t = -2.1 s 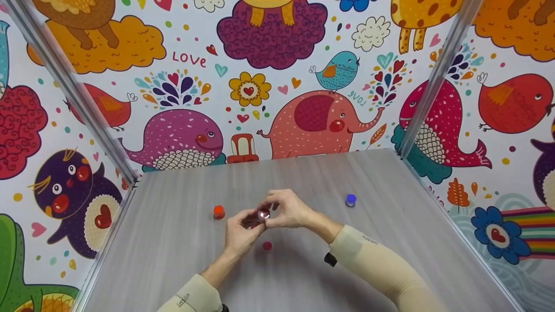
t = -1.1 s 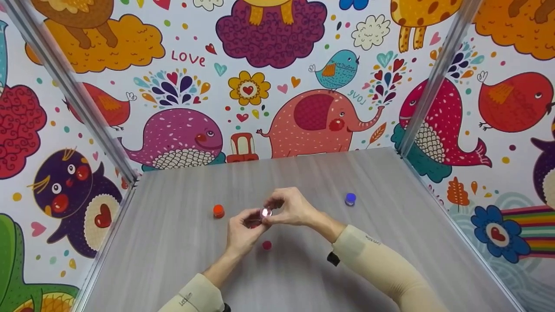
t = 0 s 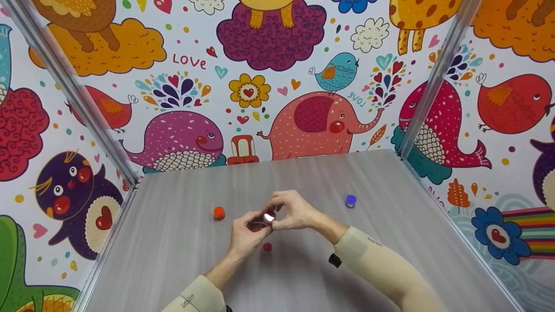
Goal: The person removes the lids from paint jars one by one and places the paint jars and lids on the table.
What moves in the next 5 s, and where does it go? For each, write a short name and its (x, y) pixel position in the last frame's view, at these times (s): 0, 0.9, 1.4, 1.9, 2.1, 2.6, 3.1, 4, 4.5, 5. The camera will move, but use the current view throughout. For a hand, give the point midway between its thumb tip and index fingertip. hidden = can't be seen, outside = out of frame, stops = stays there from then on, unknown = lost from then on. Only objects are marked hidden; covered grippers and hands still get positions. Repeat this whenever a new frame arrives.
dark red paint jar: (265, 222) (264, 220) (264, 221) (266, 219) (268, 219) (273, 219) (280, 218) (291, 218) stops
dark red jar lid: (270, 217) (268, 213) (269, 214) (271, 213) (276, 212) (285, 213) (294, 212) (305, 210) (308, 214) (307, 218)
left hand: (271, 224) (271, 223) (272, 223) (272, 224) (273, 224) (277, 225) (285, 223) (294, 223) (297, 224) (296, 227)
right hand: (266, 223) (266, 220) (266, 220) (269, 219) (273, 219) (282, 219) (291, 218) (303, 217) (306, 222) (305, 226)

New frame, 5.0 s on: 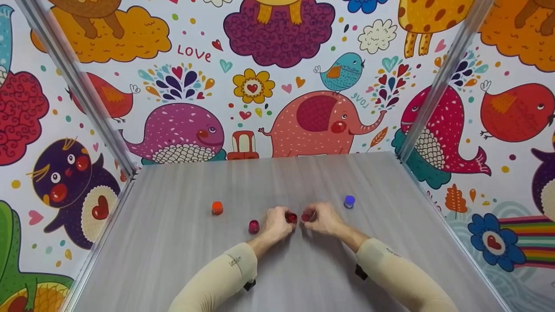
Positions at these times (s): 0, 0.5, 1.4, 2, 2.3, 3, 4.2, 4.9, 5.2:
left hand: (294, 225) (293, 227) (292, 228) (292, 229) (290, 228) (292, 223) (279, 217) (259, 215) (248, 217)
right hand: (303, 224) (304, 225) (305, 227) (305, 227) (304, 225) (303, 215) (292, 203) (281, 206) (278, 211)

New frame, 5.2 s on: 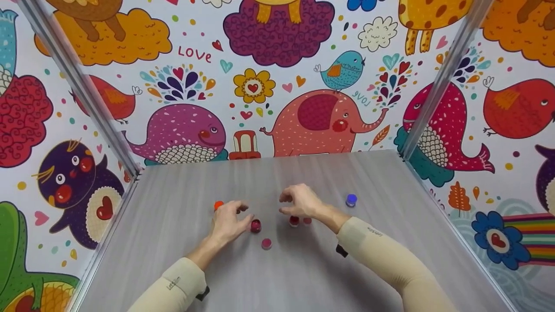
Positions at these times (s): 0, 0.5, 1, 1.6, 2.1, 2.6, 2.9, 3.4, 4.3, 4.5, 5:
left hand: (250, 217) (238, 224) (230, 227) (221, 223) (214, 217) (218, 215) (219, 216) (220, 215) stops
right hand: (280, 210) (278, 209) (272, 211) (256, 209) (250, 208) (244, 210) (241, 211) stops

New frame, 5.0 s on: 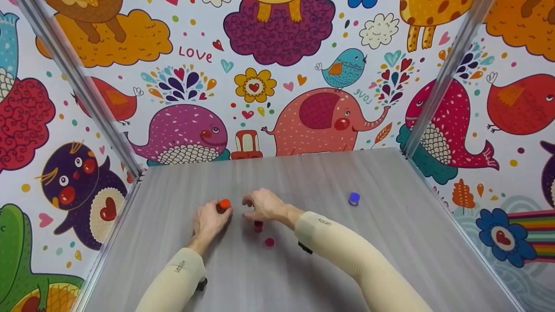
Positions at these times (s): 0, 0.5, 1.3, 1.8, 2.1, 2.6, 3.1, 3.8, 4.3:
orange paint jar: (222, 210) (222, 208) (225, 207) (234, 206) (239, 206) (246, 206) (251, 207) (257, 208) (261, 210)
orange jar lid: (225, 205) (226, 203) (229, 202) (239, 201) (244, 201) (251, 203) (257, 204) (262, 204) (265, 206)
left hand: (227, 214) (227, 213) (232, 211) (243, 209) (247, 209) (253, 211) (259, 211) (264, 212) (269, 214)
right hand: (242, 213) (241, 211) (242, 198) (241, 202) (244, 204) (248, 208) (254, 208) (258, 209) (262, 210)

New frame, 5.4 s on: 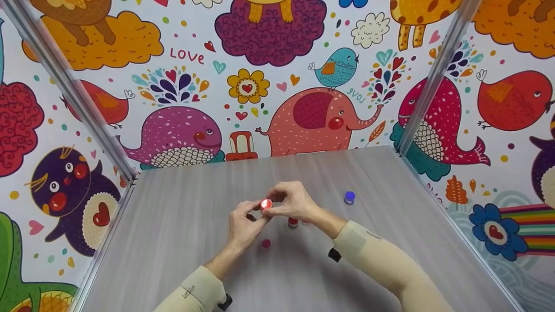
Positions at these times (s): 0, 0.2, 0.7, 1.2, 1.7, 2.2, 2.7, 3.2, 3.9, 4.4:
orange paint jar: (262, 210) (263, 210) (267, 211) (270, 214) (271, 214) (271, 215) (273, 217) stops
orange jar lid: (266, 205) (267, 205) (271, 207) (274, 209) (275, 210) (274, 210) (277, 211) stops
left hand: (270, 212) (271, 212) (275, 215) (278, 216) (280, 217) (280, 216) (281, 219) stops
right hand: (264, 209) (264, 211) (267, 214) (268, 215) (270, 216) (275, 210) (275, 217) (276, 217) (276, 219) (278, 214)

